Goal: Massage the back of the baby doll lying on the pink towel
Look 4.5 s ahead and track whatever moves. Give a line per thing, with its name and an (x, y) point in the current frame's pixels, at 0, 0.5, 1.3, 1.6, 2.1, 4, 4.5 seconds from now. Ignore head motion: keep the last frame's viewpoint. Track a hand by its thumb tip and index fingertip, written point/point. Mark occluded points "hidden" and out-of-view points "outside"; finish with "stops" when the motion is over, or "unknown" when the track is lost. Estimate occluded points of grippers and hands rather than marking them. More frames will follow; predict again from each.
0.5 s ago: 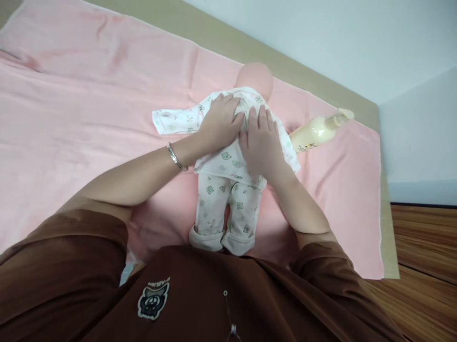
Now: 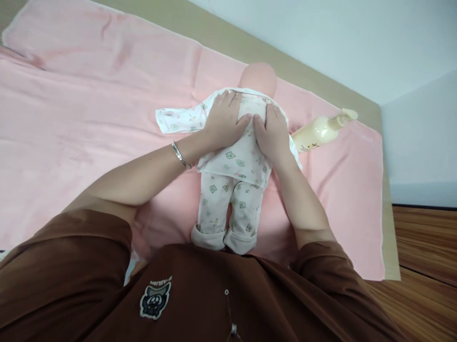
left hand: (251, 114)/(247, 97) (253, 112)/(245, 100) (253, 109)/(243, 101) (254, 108)/(245, 103) (249, 122)/(253, 109) (255, 125)/(254, 110) (250, 109)/(252, 109)
right hand: (256, 117)/(264, 104) (255, 116)/(263, 110) (255, 116)/(263, 111) (254, 115)/(263, 112) (252, 122)/(261, 108) (257, 115)/(261, 102) (246, 133)/(254, 116)

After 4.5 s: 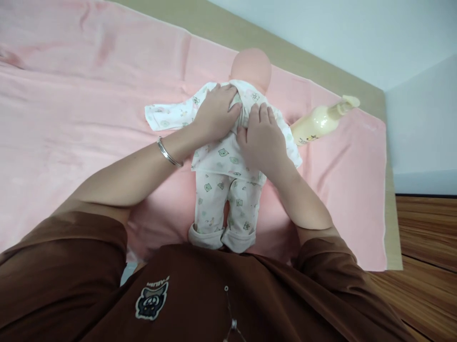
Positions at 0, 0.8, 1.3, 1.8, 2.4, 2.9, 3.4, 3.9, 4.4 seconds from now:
left hand: (243, 100)/(246, 102) (249, 106)/(239, 100) (244, 104)/(233, 99) (239, 105)/(239, 94) (240, 104)/(238, 95) (239, 103)/(238, 95) (238, 105)/(238, 95) (238, 104)/(236, 95) (236, 95)/(231, 64)
right hand: (241, 127)/(249, 109) (246, 109)/(258, 103) (248, 110)/(256, 108) (261, 109)/(257, 85) (241, 126)/(236, 103) (242, 118)/(238, 96) (241, 120)/(242, 88) (233, 123)/(233, 100) (384, 65)/outside

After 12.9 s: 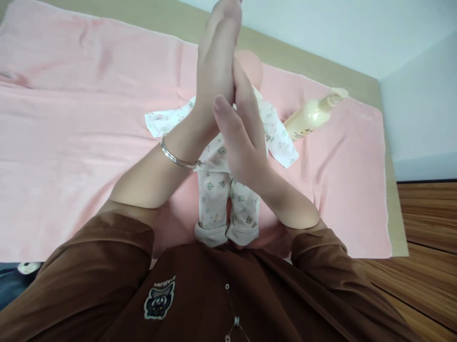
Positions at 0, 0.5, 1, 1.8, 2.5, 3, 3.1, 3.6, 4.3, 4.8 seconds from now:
left hand: (217, 10)/outside (238, 66)/(241, 81) (233, 104)/(232, 90) (228, 104)/(230, 95) (226, 104)/(229, 96) (227, 101)/(231, 97) (229, 101)/(231, 97) (234, 105)/(231, 95) (232, 107)/(233, 92) (228, 104)/(235, 94)

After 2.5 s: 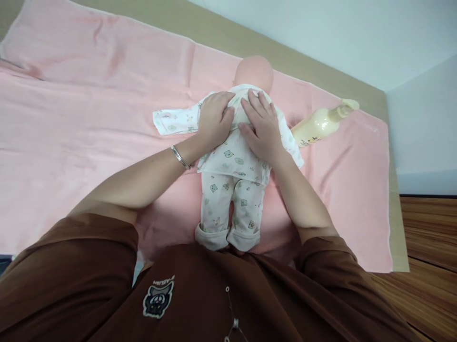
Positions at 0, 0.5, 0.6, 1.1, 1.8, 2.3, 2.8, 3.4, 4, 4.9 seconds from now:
left hand: (235, 108)/(239, 100) (237, 105)/(240, 101) (239, 106)/(240, 101) (243, 109)/(241, 99) (241, 111)/(243, 97) (237, 108)/(244, 98) (247, 121)/(249, 100) (247, 126)/(252, 114) (240, 107)/(239, 93) (242, 110)/(246, 112)
right hand: (239, 124)/(238, 100) (235, 127)/(230, 107) (239, 120)/(238, 101) (236, 136)/(239, 112) (244, 129)/(249, 105) (243, 133)/(251, 107) (253, 116)/(261, 99) (257, 111)/(267, 101) (244, 129)/(243, 113) (243, 127)/(249, 109)

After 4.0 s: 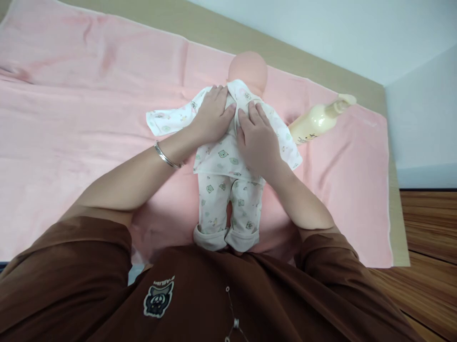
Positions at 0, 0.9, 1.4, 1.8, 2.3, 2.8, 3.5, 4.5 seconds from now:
left hand: (235, 105)/(234, 90) (237, 108)/(242, 110) (242, 110)/(240, 97) (242, 106)/(236, 98) (243, 111)/(241, 117) (235, 104)/(234, 111) (238, 106)/(241, 99) (243, 115)/(246, 99)
right hand: (240, 128)/(238, 111) (239, 126)/(244, 106) (243, 110)/(255, 98) (243, 110)/(257, 102) (246, 111)/(255, 104) (245, 121)/(248, 112) (245, 115)/(248, 123) (246, 111)/(252, 100)

